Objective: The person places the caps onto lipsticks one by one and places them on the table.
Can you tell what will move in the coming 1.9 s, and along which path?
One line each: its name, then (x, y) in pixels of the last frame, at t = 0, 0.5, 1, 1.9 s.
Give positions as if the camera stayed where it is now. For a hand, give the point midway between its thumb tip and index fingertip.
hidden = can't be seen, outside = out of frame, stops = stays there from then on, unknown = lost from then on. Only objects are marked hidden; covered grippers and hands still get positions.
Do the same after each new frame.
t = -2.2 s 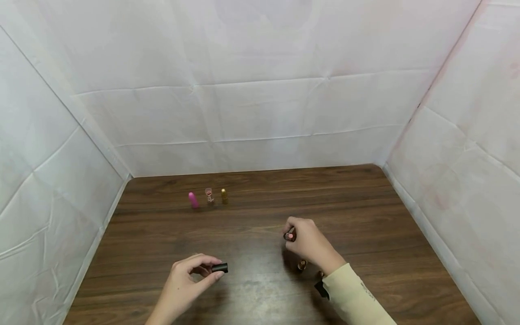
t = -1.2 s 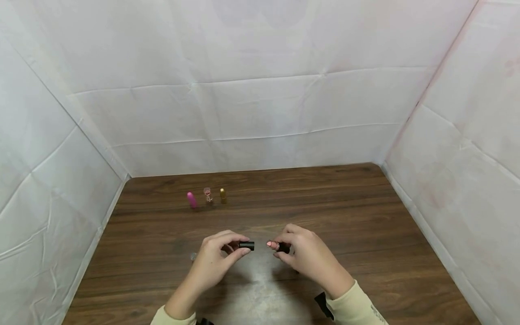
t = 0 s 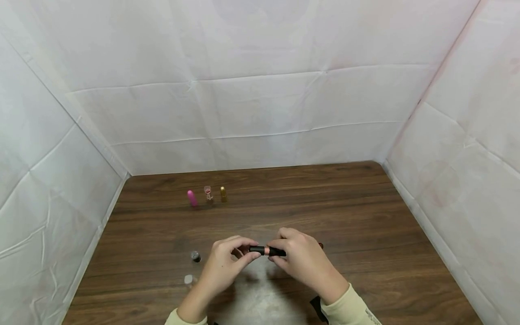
glossy black lipstick cap: (257, 249) (254, 248) (251, 248) (248, 239)
black lipstick with rose-gold tube: (275, 252) (274, 249) (272, 249) (269, 241)
left hand: (262, 247) (260, 246) (257, 248) (252, 237)

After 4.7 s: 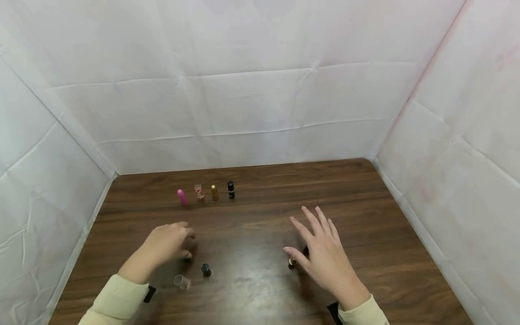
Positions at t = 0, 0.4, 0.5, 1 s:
translucent cap with black pattern: (188, 257) (187, 253) (186, 252) (181, 243)
left hand: (199, 245) (191, 252) (190, 251) (191, 241)

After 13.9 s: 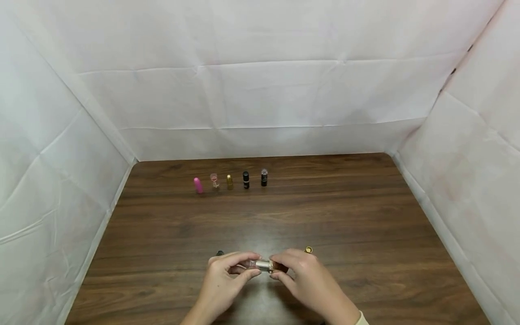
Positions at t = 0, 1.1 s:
clear lipstick cap: (259, 265) (270, 241)
metallic rose-gold lipstick: (273, 266) (280, 245)
left hand: (263, 261) (244, 254)
right hand: (271, 266) (274, 242)

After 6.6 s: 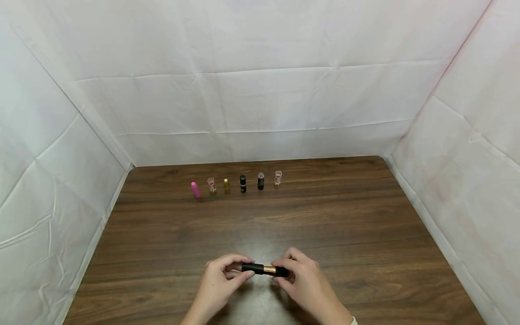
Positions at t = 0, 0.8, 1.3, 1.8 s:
matte black lipstick cap: (253, 268) (258, 272) (258, 275) (286, 228)
black lipstick with gold tube: (276, 271) (277, 273) (275, 279) (291, 234)
left hand: (256, 264) (262, 267) (265, 269) (243, 262)
right hand: (274, 270) (271, 272) (265, 274) (287, 231)

